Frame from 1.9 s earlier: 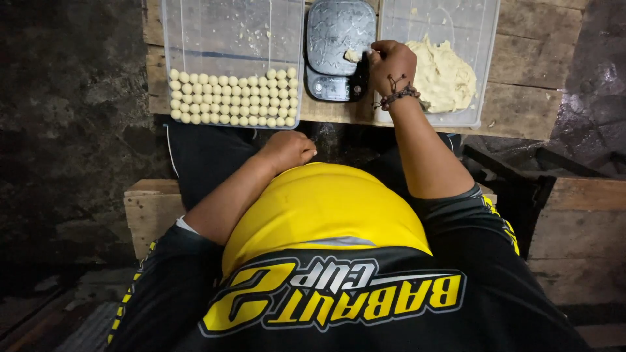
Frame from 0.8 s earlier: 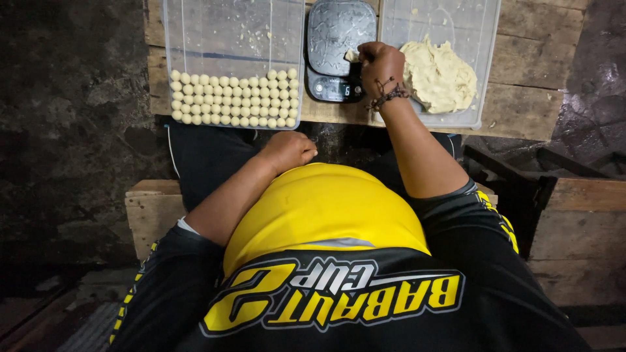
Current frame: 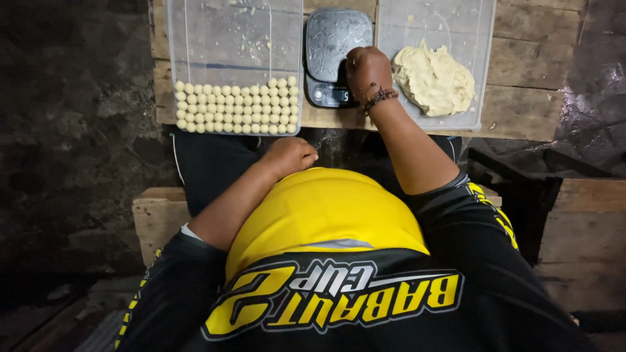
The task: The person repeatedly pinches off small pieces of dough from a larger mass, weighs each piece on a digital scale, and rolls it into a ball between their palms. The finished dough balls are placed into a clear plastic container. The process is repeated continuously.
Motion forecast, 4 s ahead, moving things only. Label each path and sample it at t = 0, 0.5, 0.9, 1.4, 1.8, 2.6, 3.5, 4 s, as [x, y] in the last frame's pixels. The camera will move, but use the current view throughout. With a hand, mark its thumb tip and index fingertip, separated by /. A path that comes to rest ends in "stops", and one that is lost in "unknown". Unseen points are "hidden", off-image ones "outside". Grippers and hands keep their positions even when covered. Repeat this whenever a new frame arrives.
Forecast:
small dough piece: [324, 72] [304, 79] hidden hidden hidden hidden [388, 111] hidden
left hand: [316, 157]/[316, 156] [282, 69]/[295, 63] [291, 46]/[304, 44] [362, 113]/[367, 35] [381, 155]/[403, 60] [411, 192]/[452, 100] [422, 140]/[443, 36] [459, 136]/[493, 33]
right hand: [352, 58]/[351, 69] [308, 79]/[308, 66] [309, 110]/[298, 89] [379, 58]/[333, 23] [387, 59]/[331, 41] [440, 53]/[381, 41] [413, 58]/[359, 39] [457, 39]/outside

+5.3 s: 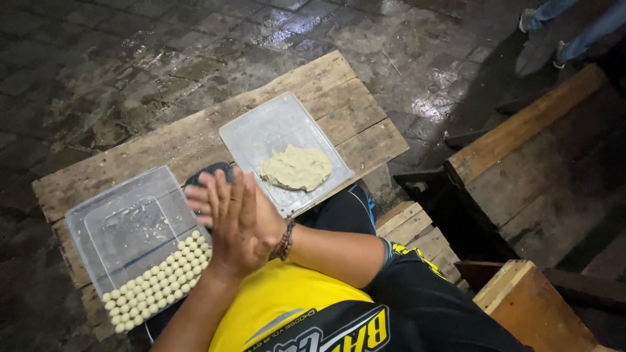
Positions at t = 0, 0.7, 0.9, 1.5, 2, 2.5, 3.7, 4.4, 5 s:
small dough piece: hidden hidden hidden [235, 234] [217, 223] hidden hidden hidden [171, 249]
left hand: [276, 242]/[251, 182] [264, 254]/[242, 191] [266, 254]/[239, 193] [248, 239]/[218, 183] [235, 224]/[203, 187] [245, 221]/[240, 213] [178, 248]/[178, 248] [181, 251]/[175, 245] [251, 258]/[250, 248]
right hand: [251, 170]/[200, 174] [249, 188]/[199, 202] [240, 177]/[194, 187] [243, 183]/[196, 191] [205, 213]/[194, 208] [243, 189]/[221, 192] [292, 182]/[287, 184] [316, 189]/[318, 181] [306, 190]/[310, 187]

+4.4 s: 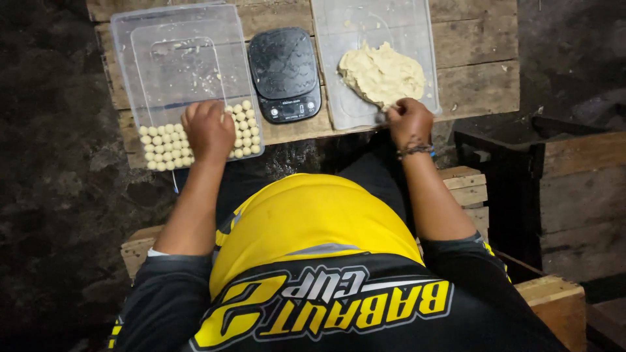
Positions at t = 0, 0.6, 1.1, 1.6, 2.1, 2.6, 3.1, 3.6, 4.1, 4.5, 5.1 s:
small dough piece: hidden hidden hidden hidden hidden hidden hidden hidden hidden [367, 88] [296, 70]
left hand: [227, 114]/[223, 105] [296, 153]/[298, 143] [296, 157]/[298, 144] [295, 158]/[296, 144] stops
right hand: [390, 109]/[396, 102] [378, 106]/[385, 105] [378, 105]/[388, 103] [378, 107]/[383, 106] [376, 105]/[378, 104] [383, 107]/[381, 108] [386, 102]/[388, 105] [387, 106]/[387, 103] [384, 104]/[382, 102] [361, 91]/[364, 85] [300, 69]/[301, 65]

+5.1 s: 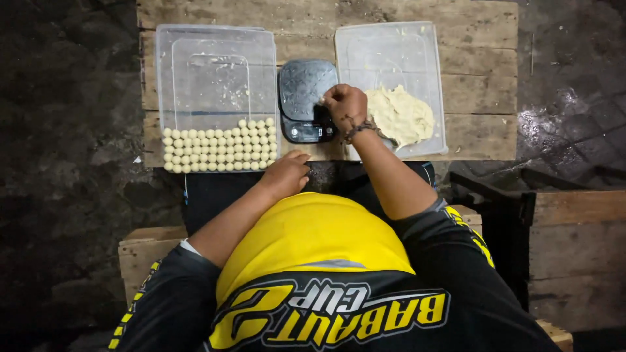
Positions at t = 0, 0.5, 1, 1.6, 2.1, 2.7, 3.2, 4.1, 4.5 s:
small dough piece: [323, 99] [309, 88] [309, 88] [309, 88] [309, 88] [296, 101] [283, 115] hidden hidden
left hand: [308, 180]/[308, 170] [308, 180]/[309, 170] [301, 188]/[304, 178] [255, 222]/[264, 209] [251, 227]/[264, 208] [231, 241]/[252, 212] [250, 121]/[253, 112] [338, 165]/[339, 93] [380, 242]/[398, 151]
right hand: [324, 99]/[326, 94] [342, 107]/[340, 97] [389, 130]/[389, 124] [402, 137]/[406, 134] [365, 124]/[364, 115] [303, 102]/[303, 100] [285, 116]/[288, 110] [358, 108]/[313, 72] [393, 120]/[331, 70]

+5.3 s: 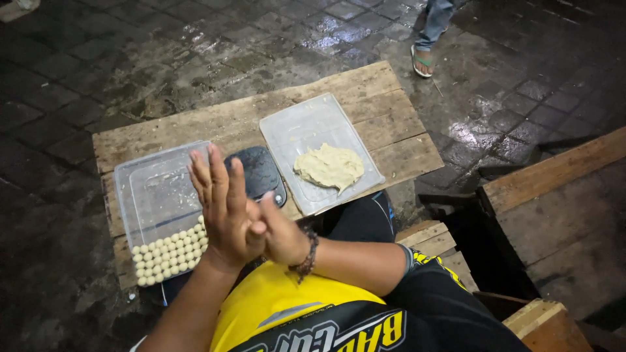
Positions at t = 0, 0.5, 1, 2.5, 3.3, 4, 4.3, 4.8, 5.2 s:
small dough piece: hidden hidden [259, 217] hidden [201, 206] [199, 212] [198, 214] stops
left hand: [264, 233]/[236, 160] [300, 262]/[286, 187] [273, 231]/[252, 165] [294, 202]/[266, 146] [208, 210]/[202, 201] [206, 218]/[205, 221] [206, 221]/[205, 218] [242, 257]/[228, 225] [231, 251]/[223, 219]
right hand: [288, 211]/[242, 178] [274, 177]/[230, 186] [281, 167]/[276, 218] [252, 197]/[222, 166] [292, 170]/[280, 175] [351, 176]/[344, 178] [368, 171]/[368, 171] [337, 193]/[353, 185] [346, 186]/[353, 184]

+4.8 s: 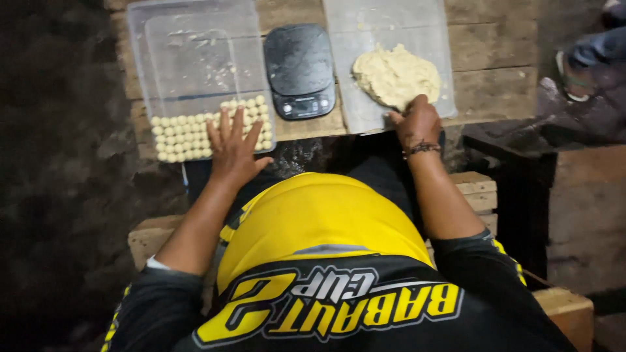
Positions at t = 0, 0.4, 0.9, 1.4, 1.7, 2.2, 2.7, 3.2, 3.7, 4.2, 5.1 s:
small dough piece: hidden hidden hidden hidden [407, 107] [400, 86] [303, 66] [303, 68] [303, 68] [303, 68] [293, 84]
left hand: [268, 161]/[259, 122] [256, 150]/[254, 113] [269, 151]/[257, 120] [291, 160]/[285, 141] [289, 160]/[285, 146] [289, 161]/[285, 151] [283, 162]/[282, 154] [288, 159]/[284, 155] [286, 159]/[284, 155] [286, 160]/[284, 156] [263, 130]/[263, 123]
right hand: [390, 115]/[412, 110] [402, 109]/[412, 109] [407, 108]/[410, 111] [399, 104]/[407, 109] [410, 107]/[419, 107] [393, 88]/[400, 82] [309, 63]/[307, 60] [374, 84]/[373, 77] [385, 93]/[390, 89] [378, 101]/[383, 93] [290, 87]/[295, 82]

